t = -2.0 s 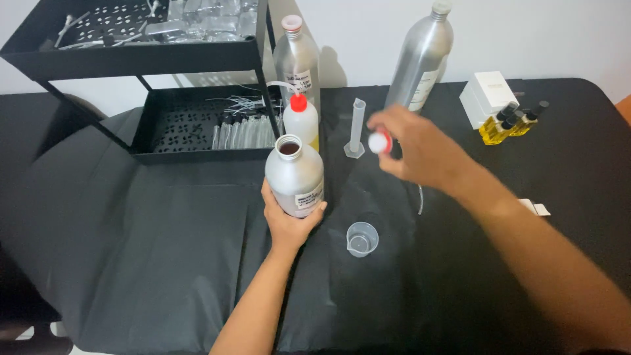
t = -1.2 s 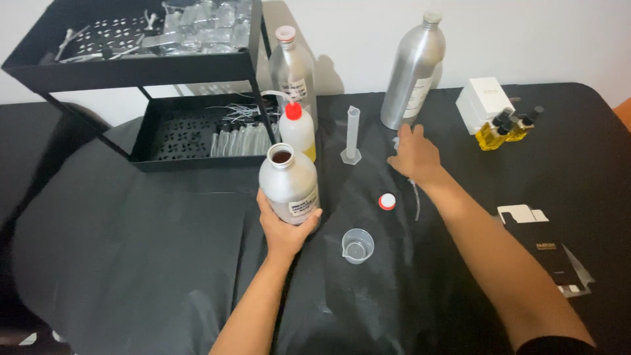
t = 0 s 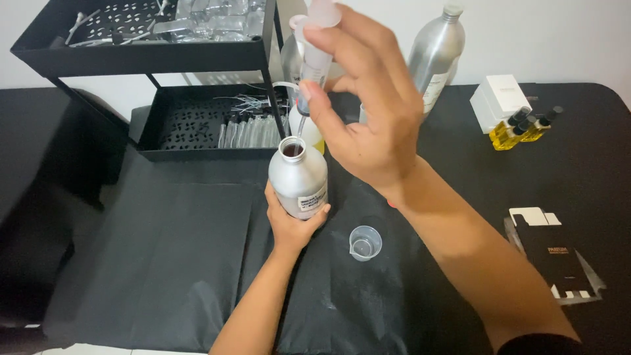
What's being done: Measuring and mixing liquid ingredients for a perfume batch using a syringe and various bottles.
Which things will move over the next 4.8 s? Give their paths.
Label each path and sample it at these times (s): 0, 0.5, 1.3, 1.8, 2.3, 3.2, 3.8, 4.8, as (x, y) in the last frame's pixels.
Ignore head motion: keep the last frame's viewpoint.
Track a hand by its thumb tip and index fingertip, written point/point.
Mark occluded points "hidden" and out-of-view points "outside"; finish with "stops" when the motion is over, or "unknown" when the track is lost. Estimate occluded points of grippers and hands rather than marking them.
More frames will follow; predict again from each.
open aluminium bottle with white label: (300, 183) (298, 187) (295, 188) (294, 189) (295, 189) (297, 188) (300, 191) (309, 206)
clear plastic syringe with tube: (315, 61) (287, 107) (288, 127) (290, 130) (291, 130) (284, 128) (277, 124) (284, 118)
left hand: (326, 206)/(277, 172) (326, 207)/(275, 172) (327, 207)/(278, 171) (328, 206)/(278, 169) (327, 206)/(278, 171) (325, 207)/(276, 170) (300, 207)/(271, 166) (311, 192)/(301, 130)
right hand: (311, 71)/(312, 39) (287, 112)/(277, 92) (290, 136)/(277, 117) (294, 141)/(280, 112) (290, 141)/(280, 115) (294, 145)/(261, 105) (280, 132)/(254, 95) (284, 125)/(261, 81)

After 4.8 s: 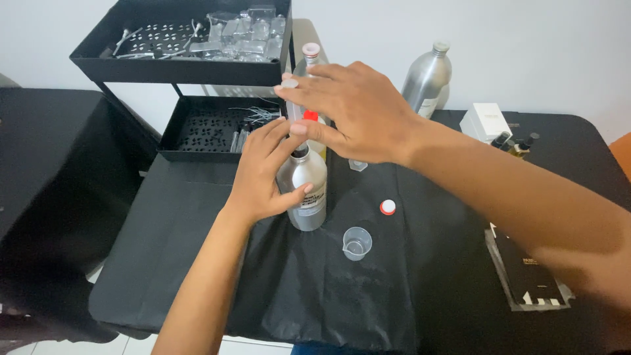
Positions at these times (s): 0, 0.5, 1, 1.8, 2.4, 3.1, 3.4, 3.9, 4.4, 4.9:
clear plastic syringe with tube: (296, 120) (290, 115) (293, 119) (297, 123) (295, 133) (297, 142) (295, 145) (296, 144) stops
left hand: (312, 183)/(308, 132) (306, 174)/(306, 132) (295, 147)/(305, 134) (299, 147)/(267, 115) (300, 146)/(274, 114) (299, 146)/(265, 113) (299, 148)/(268, 117) (302, 146)/(289, 127) (301, 147)/(292, 131) (301, 150)/(290, 132)
right hand: (295, 125)/(280, 92) (286, 100)/(271, 73) (289, 109)/(271, 75) (297, 116)/(290, 67) (299, 135)/(282, 105) (300, 144)/(289, 128) (302, 152)/(284, 136) (305, 154)/(286, 137) (312, 136)/(279, 128) (296, 125)/(278, 111)

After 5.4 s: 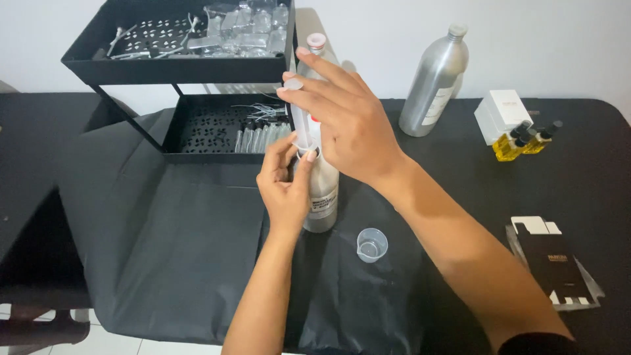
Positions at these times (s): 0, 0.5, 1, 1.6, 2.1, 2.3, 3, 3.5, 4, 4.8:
clear plastic syringe with tube: (305, 138) (308, 132) (310, 117) (316, 111) (315, 116) (311, 116) (306, 133) (306, 130) stops
left hand: (311, 153)/(300, 136) (314, 153)/(299, 135) (311, 134)/(315, 122) (315, 133)/(316, 111) (312, 134)/(310, 102) (308, 133)/(295, 79) (305, 148)/(279, 76) (302, 143)/(282, 77) (302, 138)/(277, 74) (305, 138)/(291, 79)
right hand: (330, 100)/(283, 95) (316, 142)/(299, 129) (324, 147)/(302, 122) (328, 140)/(309, 118) (333, 139)/(313, 114) (331, 142)/(315, 112) (338, 165)/(310, 117) (339, 163)/(312, 116) (340, 161)/(313, 113) (345, 158)/(309, 117)

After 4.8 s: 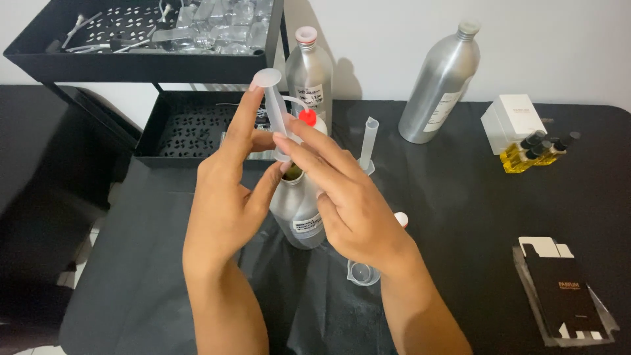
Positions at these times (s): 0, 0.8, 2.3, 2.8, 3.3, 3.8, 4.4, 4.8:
clear plastic syringe with tube: (282, 148) (284, 149) (286, 149) (288, 137) (301, 137) (303, 139) (306, 140) (308, 144)
left hand: (280, 161)/(258, 90) (281, 163)/(264, 97) (280, 164)/(266, 96) (283, 151)/(255, 80) (289, 148)/(281, 86) (291, 149)/(283, 90) (294, 152)/(291, 99) (296, 156)/(296, 106)
right hand: (329, 185)/(282, 137) (336, 186)/(281, 132) (336, 183)/(281, 134) (338, 187)/(307, 125) (331, 186)/(291, 128) (330, 184)/(294, 122) (341, 179)/(326, 111) (342, 176)/(350, 102)

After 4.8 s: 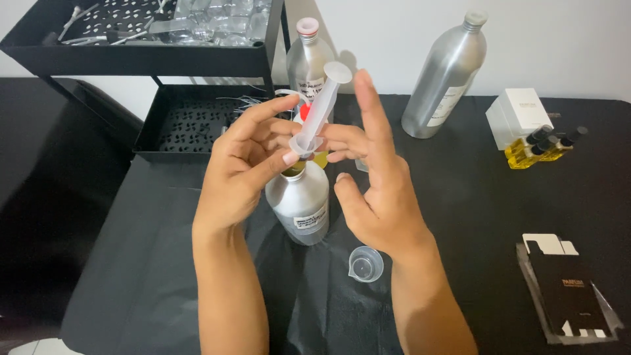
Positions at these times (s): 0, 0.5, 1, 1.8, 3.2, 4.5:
left hand: (296, 152)/(295, 100) (296, 152)/(296, 102) (295, 152)/(293, 99) (295, 152)/(292, 100) (295, 152)/(291, 100) (298, 155)/(280, 90)
right hand: (343, 172)/(352, 95) (342, 173)/(351, 92) (343, 174)/(347, 95) (346, 178)/(340, 99) (346, 178)/(334, 102) (306, 170)/(370, 99)

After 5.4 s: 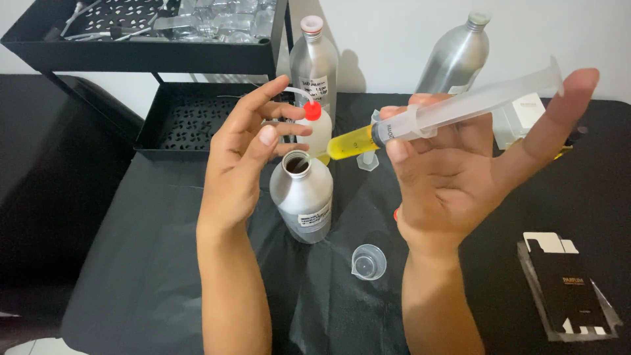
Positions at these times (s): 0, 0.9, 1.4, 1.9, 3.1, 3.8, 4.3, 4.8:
clear plastic syringe with tube: (414, 122) (554, 98) outside outside outside outside outside (615, 150)
clear plastic graduated cylinder: (369, 153) (369, 153) (369, 153) (369, 153) (474, 191) (448, 194) (447, 199) (450, 204)
left hand: (274, 127)/(283, 80) (177, 131)/(196, 89) (465, 254)/(450, 198) (441, 182)/(399, 132) (485, 210)/(484, 145) (450, 213)/(464, 149) (448, 216)/(477, 169) (458, 217)/(485, 176)
right hand: (397, 136)/(578, 101) (557, 98)/outside outside outside outside outside outside (630, 159)/outside

